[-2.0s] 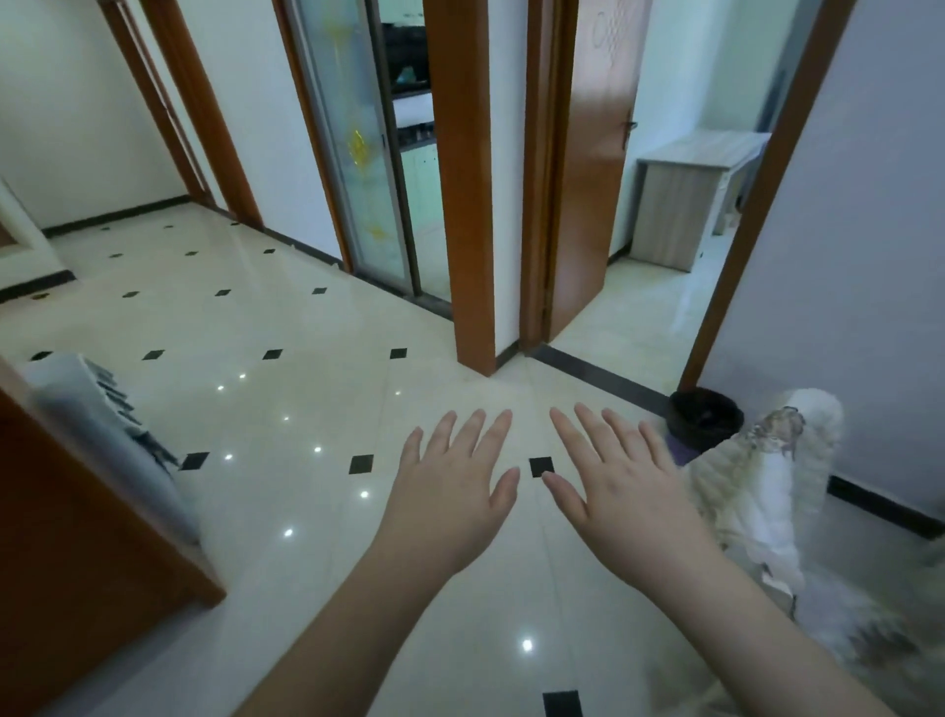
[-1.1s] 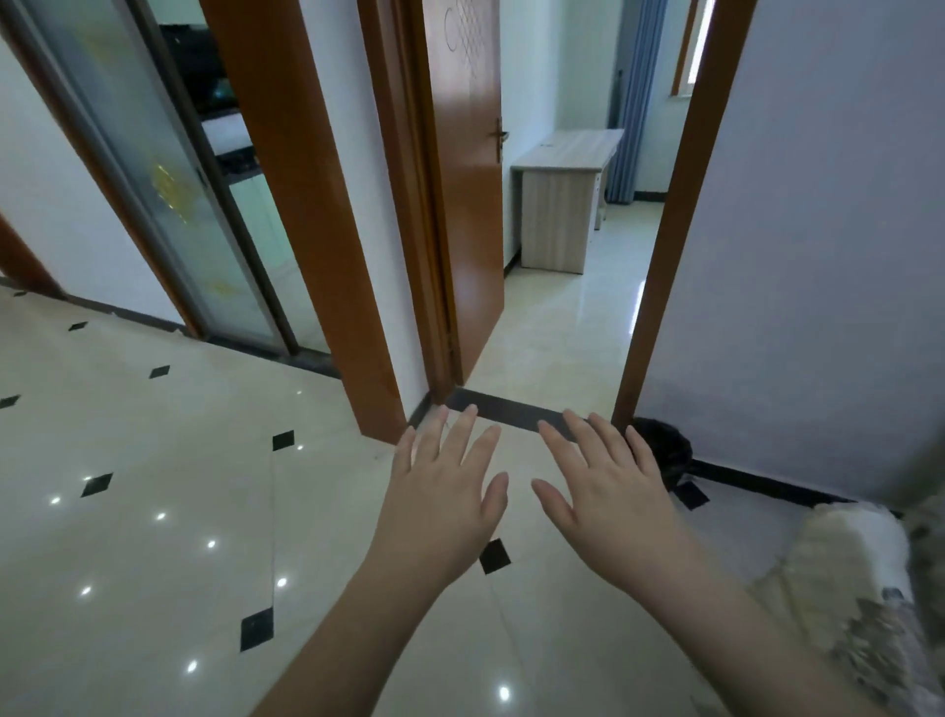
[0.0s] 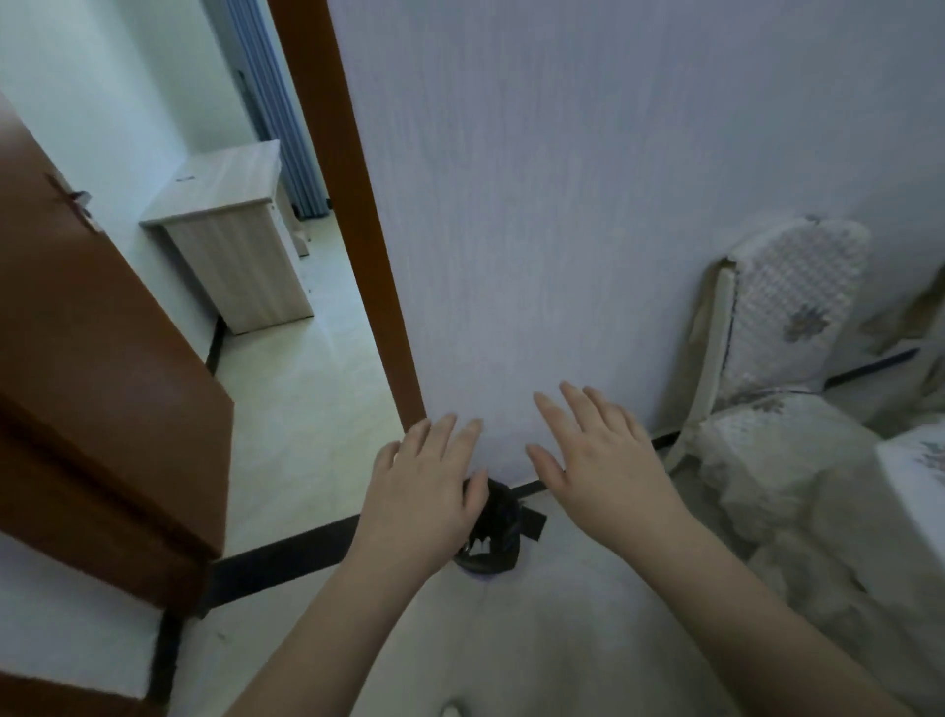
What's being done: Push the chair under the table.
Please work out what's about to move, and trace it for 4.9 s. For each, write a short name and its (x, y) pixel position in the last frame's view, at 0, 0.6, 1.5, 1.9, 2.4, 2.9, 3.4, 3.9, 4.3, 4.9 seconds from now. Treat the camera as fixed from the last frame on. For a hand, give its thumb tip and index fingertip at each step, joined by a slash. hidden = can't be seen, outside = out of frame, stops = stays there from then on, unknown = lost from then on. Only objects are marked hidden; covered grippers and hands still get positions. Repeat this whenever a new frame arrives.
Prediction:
dining chair with quilted cream cover: (775, 377) (775, 377) (775, 377) (775, 377) (775, 377) (749, 372) (742, 384) (766, 404) (788, 417) (818, 427)
left hand: (486, 457)/(478, 404) (608, 277)/(622, 259) (769, 220)/(772, 217) (766, 201)/(770, 199) (773, 220)/(771, 209) (768, 243)/(757, 227) (757, 249)/(738, 249) (791, 271)/(773, 270) (829, 283)/(811, 282) (853, 296)/(833, 291)
right hand: (530, 441)/(543, 401) (644, 314)/(673, 305) (817, 236)/(842, 220) (801, 198)/(827, 179) (806, 200)/(826, 183) (803, 222)/(809, 208) (798, 239)/(803, 220) (826, 253)/(828, 237) (862, 262)/(859, 248) (893, 273)/(892, 252)

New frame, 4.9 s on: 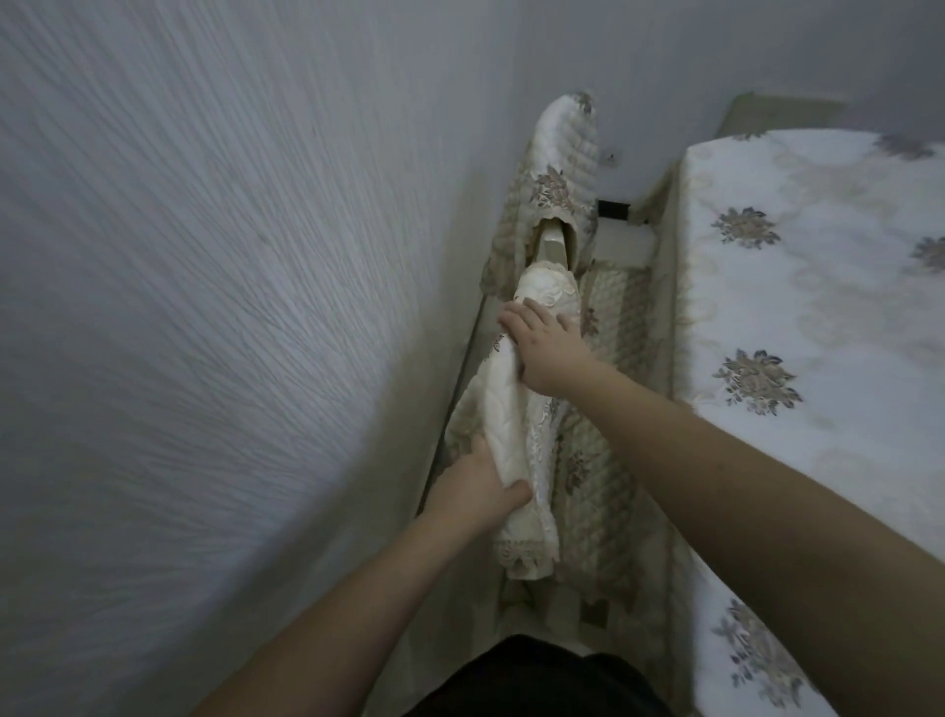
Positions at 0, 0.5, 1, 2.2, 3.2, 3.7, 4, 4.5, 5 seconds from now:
dining chair with quilted cream cover: (534, 436) (533, 404) (534, 400) (533, 410) (525, 417) (520, 420) (519, 418) (533, 443) (531, 447)
left hand: (529, 485)/(489, 446) (512, 463)/(478, 424) (507, 406)/(469, 382) (522, 343)/(500, 330) (513, 348)/(487, 327) (508, 408)/(509, 362) (504, 454)/(504, 400) (496, 522)/(473, 509) (491, 523)/(467, 505)
right hand: (527, 360)/(502, 317) (516, 453)/(510, 446) (475, 499)/(501, 461) (453, 499)/(496, 477) (457, 505)/(493, 488) (504, 538)/(555, 503) (555, 597)/(604, 556) outside/(677, 645) outside/(688, 703)

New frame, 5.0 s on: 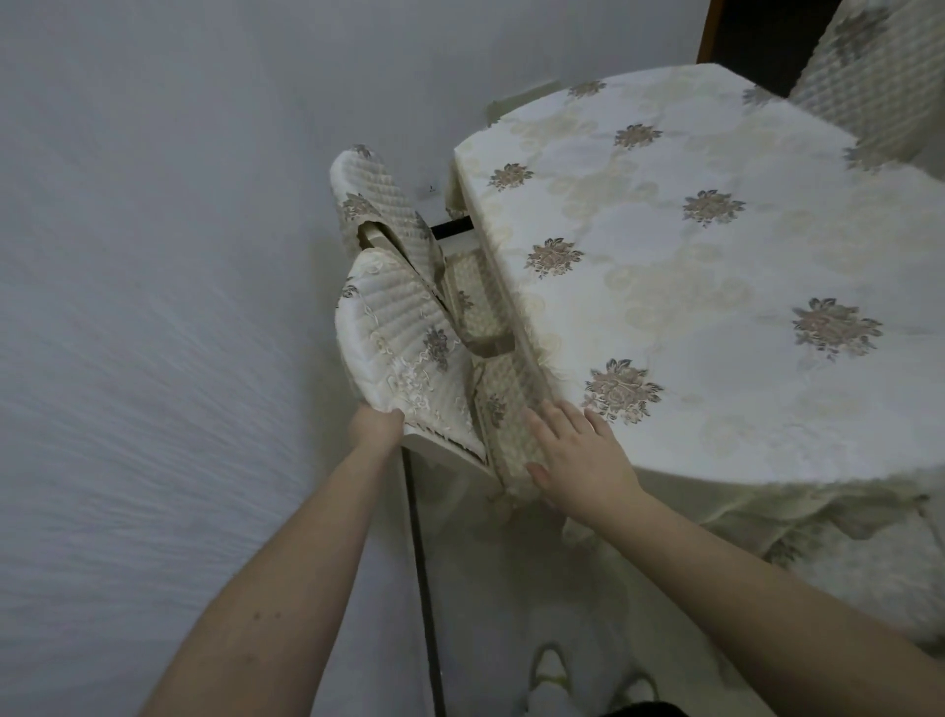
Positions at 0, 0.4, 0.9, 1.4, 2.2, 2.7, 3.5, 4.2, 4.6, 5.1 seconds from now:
dining chair with quilted cream cover: (421, 370) (422, 368) (482, 406) stops
dining chair with quilted cream cover: (871, 577) (871, 577) (871, 577) (871, 577) (871, 577) outside outside outside outside outside
left hand: (398, 413)/(383, 418) (404, 409)/(393, 424) (561, 417)/(546, 406) (925, 584)/(902, 541) outside outside outside outside outside outside
right hand: (530, 465)/(533, 414) (548, 461)/(555, 420) (737, 496)/(760, 441) outside outside outside outside outside outside outside

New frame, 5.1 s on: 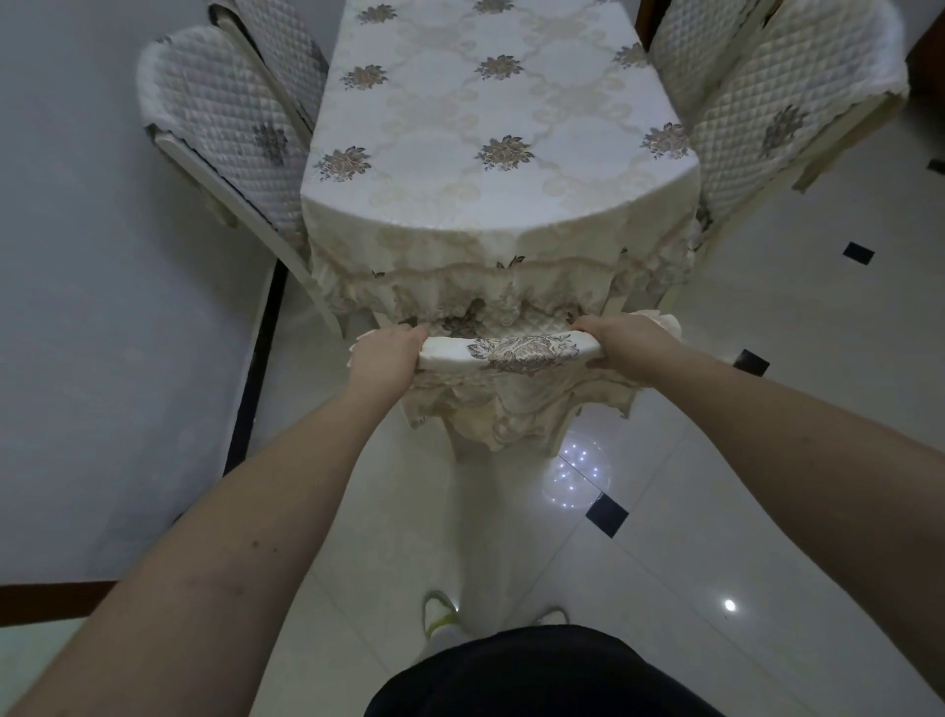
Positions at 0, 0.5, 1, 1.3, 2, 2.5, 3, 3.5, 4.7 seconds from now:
left hand: (412, 355)/(416, 342) (405, 356)/(412, 341) (395, 364)/(407, 347) (395, 372)/(407, 359) (398, 370)/(409, 357) (409, 370)/(417, 358) (408, 357)/(419, 347) (406, 359)/(417, 344) (460, 393)/(450, 333)
right hand: (590, 359)/(577, 334) (581, 366)/(570, 341) (579, 368)/(568, 338) (581, 378)/(571, 347) (585, 375)/(573, 347) (594, 372)/(580, 340) (591, 369)/(579, 335) (591, 362)/(588, 317) (587, 392)/(575, 339)

